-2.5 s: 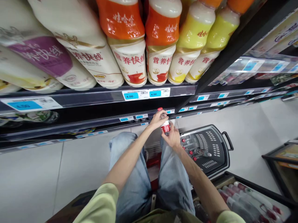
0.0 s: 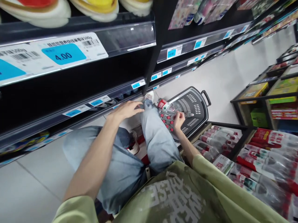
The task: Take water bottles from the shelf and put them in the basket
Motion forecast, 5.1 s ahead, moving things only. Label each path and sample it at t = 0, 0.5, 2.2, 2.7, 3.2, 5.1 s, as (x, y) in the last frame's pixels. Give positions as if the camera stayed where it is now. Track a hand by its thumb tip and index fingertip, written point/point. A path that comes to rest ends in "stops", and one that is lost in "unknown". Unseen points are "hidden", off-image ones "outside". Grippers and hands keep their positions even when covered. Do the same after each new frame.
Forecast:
clear water bottle with red cap and label: (167, 108) (183, 110) hidden hidden hidden hidden
left hand: (144, 111)/(144, 105) (148, 118)/(146, 107) (134, 120)/(134, 116) unknown
right hand: (178, 110)/(175, 113) (189, 111)/(188, 113) (136, 125)/(136, 113) (141, 127)/(142, 112) (142, 125)/(143, 112) (138, 126)/(138, 115)

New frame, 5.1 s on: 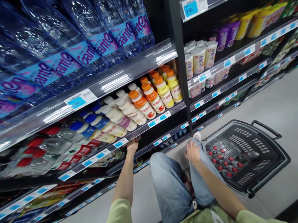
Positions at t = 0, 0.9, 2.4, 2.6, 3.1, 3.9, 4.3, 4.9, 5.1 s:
clear water bottle with red cap and label: (137, 139) (179, 151) (180, 149) (181, 149) (181, 149) (182, 146) stops
left hand: (137, 139)/(137, 136) (172, 141)/(172, 144) (172, 140)/(171, 144) (172, 139)/(172, 143) (174, 140)/(170, 143) (176, 137)/(173, 140) unknown

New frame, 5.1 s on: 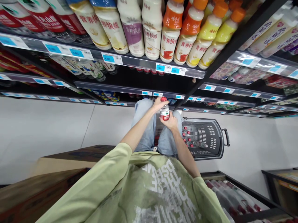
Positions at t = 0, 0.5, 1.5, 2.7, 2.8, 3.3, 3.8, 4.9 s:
clear water bottle with red cap and label: (164, 110) (164, 116) (170, 121) (199, 140) (201, 141) (194, 133) (188, 130) (185, 132)
left hand: (169, 102)/(166, 102) (170, 115)/(171, 109) (175, 124)/(179, 119) (181, 117)/(179, 114) (181, 116)/(179, 114) (178, 113)/(176, 113) (175, 111)/(173, 112) (174, 111)/(173, 112)
right hand: (160, 118)/(167, 114) (163, 118)/(166, 120) (173, 117)/(173, 118) unknown

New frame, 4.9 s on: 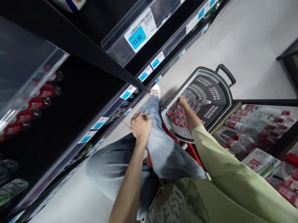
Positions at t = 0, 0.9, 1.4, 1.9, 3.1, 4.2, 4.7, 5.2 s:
left hand: (145, 117)/(146, 116) (144, 117)/(146, 117) (145, 117)/(146, 116) (146, 117)/(146, 116) (154, 136)/(147, 127) outside outside unknown
right hand: (177, 103)/(177, 101) (178, 108)/(180, 101) (182, 112)/(183, 104) (192, 119)/(192, 114) (157, 144)/(156, 127) (146, 135)/(147, 120) (141, 136)/(140, 124) (141, 138)/(137, 126)

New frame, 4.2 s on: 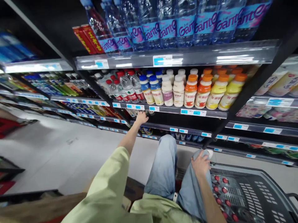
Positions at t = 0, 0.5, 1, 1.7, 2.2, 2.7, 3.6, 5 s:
white-capped bottle with white and blue label: (144, 114) (142, 114) (150, 120) (164, 129) (193, 156) (189, 147) (191, 145) (192, 145)
left hand: (151, 118)/(150, 116) (143, 110)/(145, 107) unknown
right hand: (194, 157)/(203, 151) (189, 155)/(195, 149) (187, 155)/(192, 149) (188, 154)/(192, 146) (188, 157)/(192, 148) (186, 157)/(190, 152) unknown

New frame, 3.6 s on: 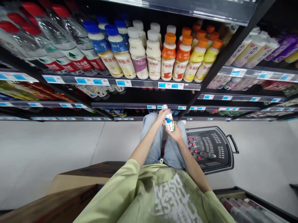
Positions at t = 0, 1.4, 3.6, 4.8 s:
left hand: (171, 109)/(170, 111) (171, 109)/(170, 110) (169, 109)/(171, 109) (175, 113)/(172, 110)

